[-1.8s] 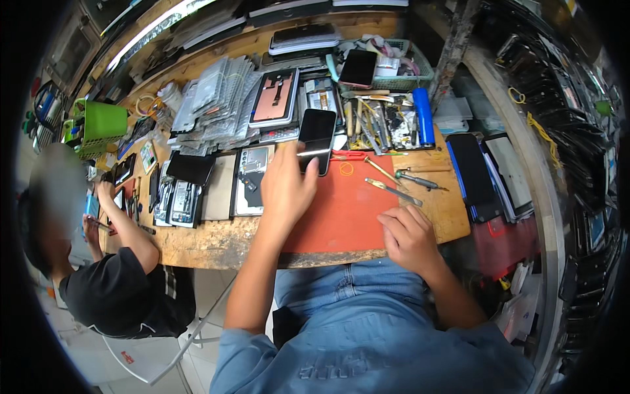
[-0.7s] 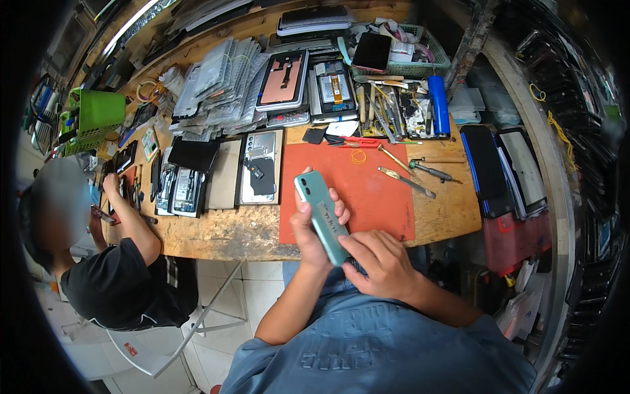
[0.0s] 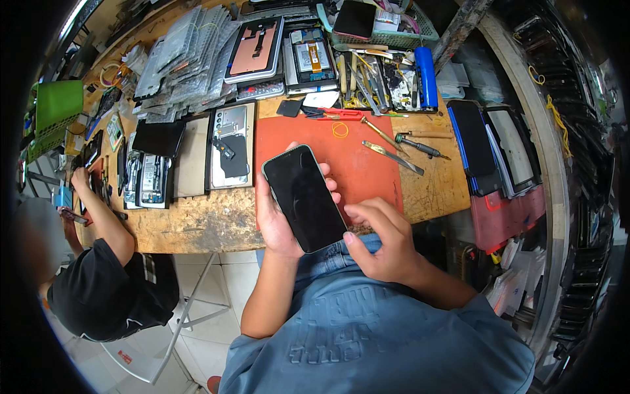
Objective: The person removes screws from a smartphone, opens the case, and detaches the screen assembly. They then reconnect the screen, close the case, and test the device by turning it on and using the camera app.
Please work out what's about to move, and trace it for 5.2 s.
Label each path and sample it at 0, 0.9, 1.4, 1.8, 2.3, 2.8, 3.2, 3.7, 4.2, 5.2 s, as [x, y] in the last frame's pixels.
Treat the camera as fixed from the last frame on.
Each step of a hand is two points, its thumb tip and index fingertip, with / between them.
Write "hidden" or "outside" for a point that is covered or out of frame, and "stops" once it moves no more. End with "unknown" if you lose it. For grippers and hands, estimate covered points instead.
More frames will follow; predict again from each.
mint green smartphone: [304, 199] [306, 193] outside [221, 6] [248, 11] [254, 8] [252, 10] [243, 14] [236, 20] [235, 44]
right hand: [347, 239]/[347, 211] [338, 266]/[338, 242] [375, 19]/outside [313, 128]/[297, 87] [318, 103]/[314, 76] [338, 42]/[350, 26] [351, 39]/[364, 21] [363, 38]/[364, 5] [344, 58]/[355, 31] [409, 167]/[416, 159]

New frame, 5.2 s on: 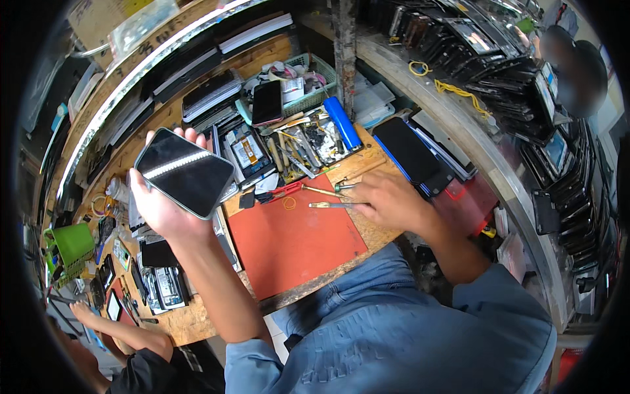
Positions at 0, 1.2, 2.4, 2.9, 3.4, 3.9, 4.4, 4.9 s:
mint green smartphone: [184, 173] [291, 254] [290, 266] [290, 267] [290, 267] [294, 265] [290, 261] [290, 261]
silver precision screwdriver: hidden [355, 221] [357, 234] [356, 244] [355, 240] [362, 234] [357, 232] [352, 235]
left hand: [140, 172]/[160, 134] [308, 279]/[287, 228] [303, 270]/[298, 234] [304, 270]/[300, 237] [307, 272]/[302, 237] [318, 266]/[302, 234] [329, 264]/[268, 235] [326, 267]/[265, 233]
right hand: [355, 203]/[359, 193] [356, 217]/[359, 206] [358, 234]/[359, 221] [366, 237]/[354, 231] [373, 239]/[351, 219] [376, 229]/[359, 214] [370, 230]/[353, 215] [364, 237]/[349, 219]

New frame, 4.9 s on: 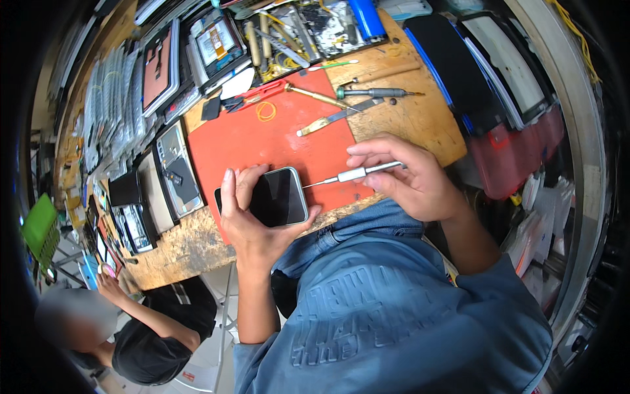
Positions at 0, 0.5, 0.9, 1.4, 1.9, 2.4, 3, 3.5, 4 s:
silver precision screwdriver: [352, 174] [349, 183] [348, 184] [351, 183] [351, 188] [347, 185] [347, 180] [349, 173] hidden
left hand: [312, 206]/[225, 166] [310, 207]/[239, 169] [310, 207]/[226, 167] [311, 207]/[229, 162] [310, 205]/[233, 160] [305, 201]/[234, 158] [309, 199]/[229, 158] [312, 196]/[234, 155] [310, 200]/[225, 172]
right hand: [370, 179]/[352, 149] [364, 182]/[348, 160] [366, 183]/[347, 160] [368, 182]/[350, 159] [363, 184]/[345, 169] [363, 189]/[340, 169] [375, 185]/[337, 152] [367, 169]/[341, 131] [319, 191]/[319, 187]

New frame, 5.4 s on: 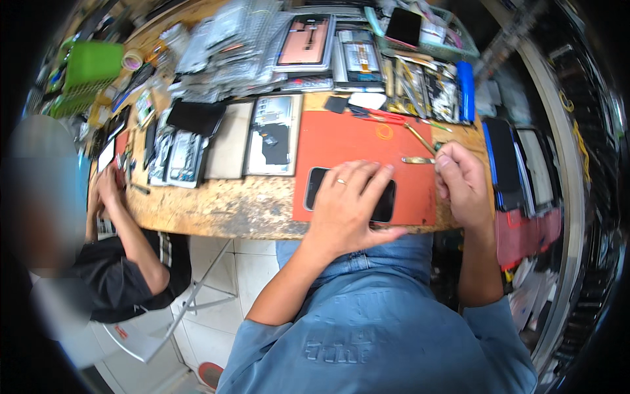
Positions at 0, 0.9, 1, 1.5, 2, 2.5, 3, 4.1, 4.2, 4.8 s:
silver precision screwdriver: hidden [383, 152] [397, 156] [423, 168] [434, 187] [442, 202] [433, 197] [442, 66] [442, 66] hidden
beige tablet panel with black frame: [229, 140] [255, 152] [259, 148] [276, 138] [339, 103] [384, 94] [322, 62] [269, 135] stops
small black square pry card: [337, 103] [337, 103] [337, 103] [337, 103] [337, 103] [337, 103] [337, 103] [337, 103] [337, 103] [376, 141]
left hand: [398, 226]/[390, 169] [271, 199]/[263, 199] [268, 194]/[259, 191] [274, 185]/[268, 184] [321, 149]/[323, 139] [387, 85]/[389, 80] [305, 94]/[301, 89] [343, 230]/[339, 173] [343, 229]/[337, 174] [344, 226]/[325, 178]
right hand: [429, 162]/[430, 172] [358, 151]/[362, 155] [370, 154]/[374, 158] [399, 161]/[401, 165] [414, 180]/[418, 182] [424, 196]/[429, 198] [410, 191]/[416, 191] [434, 64]/[434, 44] [442, 65]/[441, 49] [342, 96]/[343, 89]

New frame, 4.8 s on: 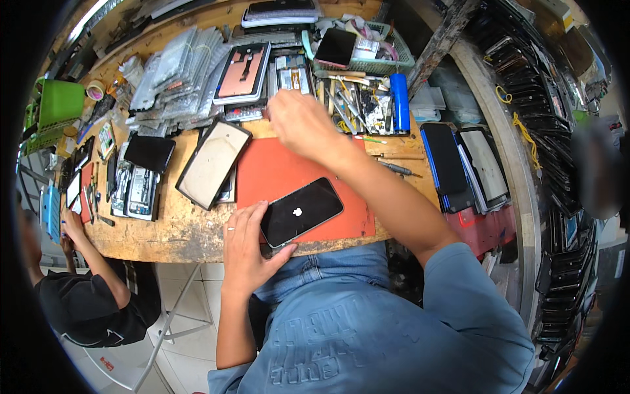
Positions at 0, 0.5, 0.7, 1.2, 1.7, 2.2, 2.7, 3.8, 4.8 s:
mint green smartphone: [299, 212] [301, 222] [301, 222] [301, 222] [303, 221] [321, 190] [309, 196] [296, 191] [294, 193]
small black square pry card: [311, 164] [346, 192] [343, 191] [340, 193] [334, 189] [346, 181] [316, 183] [335, 160] [336, 169]
left hand: [291, 246]/[266, 202] [288, 260]/[265, 216] [287, 260]/[264, 216] [290, 263]/[263, 220] [299, 258]/[277, 207] [330, 205]/[308, 159] [339, 202]/[301, 178] [313, 190]/[293, 171] [291, 208]/[285, 181]
right hand: [278, 122]/[279, 116] [342, 198]/[343, 187] [340, 195]/[341, 184] [338, 195]/[338, 184] [332, 197]/[336, 180] [340, 188]/[342, 172] [339, 206]/[333, 191] [330, 183]/[326, 165] [317, 209]/[313, 203]

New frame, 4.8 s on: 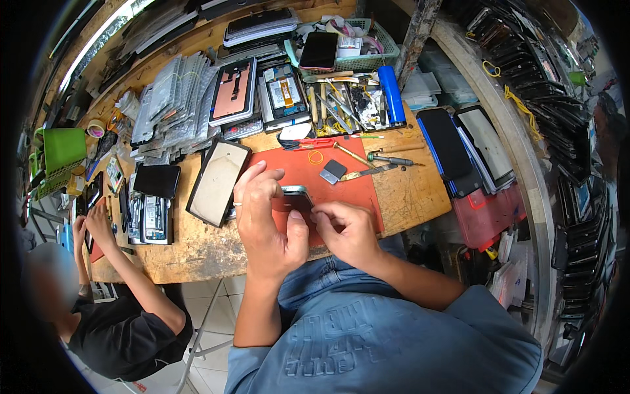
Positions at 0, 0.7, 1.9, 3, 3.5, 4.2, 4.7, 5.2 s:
mint green smartphone: [294, 201] [279, 193] [284, 206] [285, 197] [286, 199] [308, 181] [283, 217] [289, 217]
left hand: [293, 216]/[282, 191] [247, 186]/[246, 182] [301, 205]/[250, 179] [309, 216]/[233, 174] [309, 218]/[238, 183] [313, 218]/[267, 176] [258, 217]/[241, 179] [288, 224]/[252, 176]
right hand: [320, 212]/[316, 207] [282, 181]/[288, 187] [275, 191]/[280, 190] [281, 187]/[268, 174] [281, 185]/[265, 169] [313, 146]/[296, 139] [332, 215]/[314, 202] [323, 243]/[297, 209]

